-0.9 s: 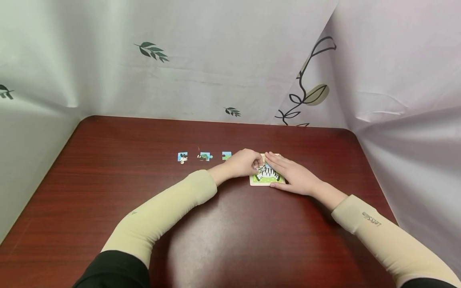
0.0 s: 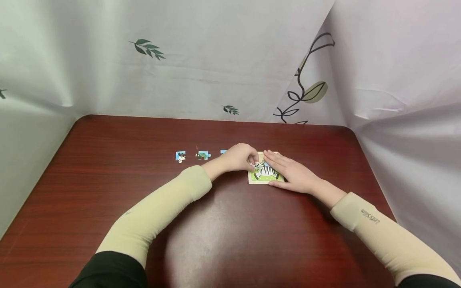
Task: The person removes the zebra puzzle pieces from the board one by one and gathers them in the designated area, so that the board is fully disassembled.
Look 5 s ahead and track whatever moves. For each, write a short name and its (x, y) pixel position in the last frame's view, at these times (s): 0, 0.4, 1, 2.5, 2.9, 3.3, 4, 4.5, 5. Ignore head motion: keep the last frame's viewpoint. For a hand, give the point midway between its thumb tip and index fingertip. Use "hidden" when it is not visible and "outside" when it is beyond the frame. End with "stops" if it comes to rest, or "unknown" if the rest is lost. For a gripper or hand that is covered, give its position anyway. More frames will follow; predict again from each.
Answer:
pink and zebra-face puzzle piece: (257, 165) (238, 167) (198, 176) (181, 176) stops
left hand: (253, 168) (232, 169) (192, 179) (173, 177) (172, 176) (175, 173) (221, 162) (249, 163) (259, 162)

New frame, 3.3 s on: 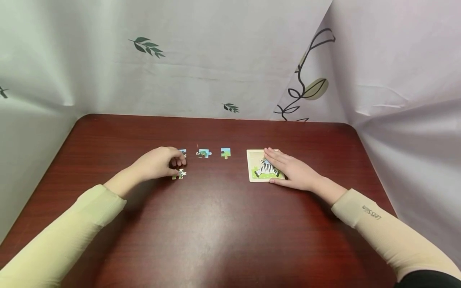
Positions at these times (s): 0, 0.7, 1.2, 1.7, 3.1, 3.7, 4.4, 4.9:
zebra striped-body puzzle piece: (266, 166) (266, 166) (266, 166) (266, 166) (267, 166) (267, 165) (264, 163) (237, 165)
left hand: (176, 171) (221, 160) (249, 160) (259, 160) (262, 165) (266, 158) (259, 156) (233, 157)

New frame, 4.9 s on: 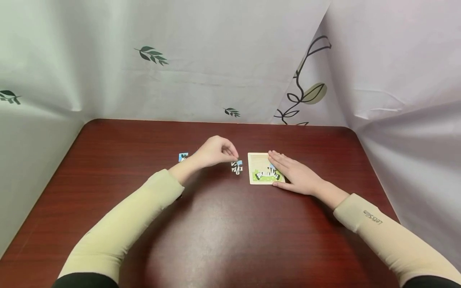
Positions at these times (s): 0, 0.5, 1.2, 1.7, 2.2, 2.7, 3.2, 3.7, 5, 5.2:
zebra striped-body puzzle piece: (237, 167) (214, 172) (206, 176) stops
left hand: (233, 160) (209, 166) (200, 170) (199, 168) (200, 165) (218, 160) (245, 157) (266, 160) (271, 169) (271, 168)

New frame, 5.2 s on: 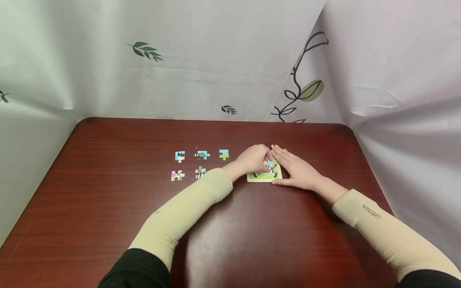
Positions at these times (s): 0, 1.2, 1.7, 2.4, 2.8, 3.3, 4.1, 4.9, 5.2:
zebra tail puzzle piece: (272, 165) (270, 163) (254, 164) (230, 171) (226, 174) stops
left hand: (268, 166) (267, 159) (251, 161) (226, 169) (221, 171) (220, 170) (219, 169) (224, 164) (236, 164)

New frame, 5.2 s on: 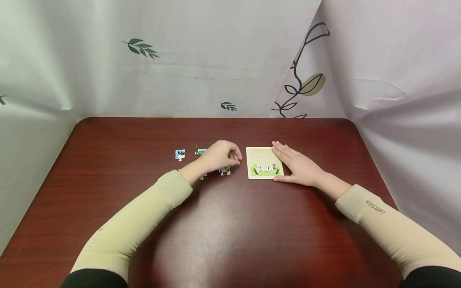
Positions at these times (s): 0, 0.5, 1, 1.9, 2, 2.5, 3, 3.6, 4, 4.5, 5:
green zebra front-leg puzzle piece: (256, 171) (256, 171) (257, 171) (257, 171) (257, 171) (257, 170) (257, 170) (256, 170) (254, 167) (222, 163) (190, 182)
left hand: (236, 162) (251, 166) (251, 169) (253, 170) (253, 170) (253, 170) (253, 171) (253, 165) (249, 162) (216, 159) (182, 176)

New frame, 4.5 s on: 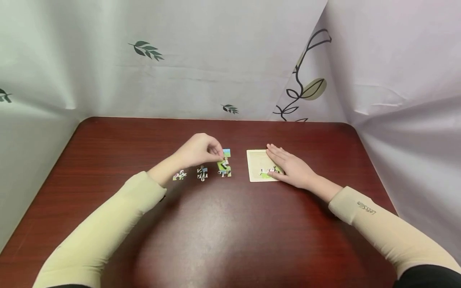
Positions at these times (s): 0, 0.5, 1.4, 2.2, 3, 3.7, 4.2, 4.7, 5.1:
green zebra front-leg puzzle piece: (223, 165) (192, 183) (179, 198) (179, 197) (179, 197) hidden hidden hidden hidden
left hand: (218, 160) (184, 177) (174, 192) (179, 187) (209, 182) (238, 178) (253, 169) (260, 173) (261, 174)

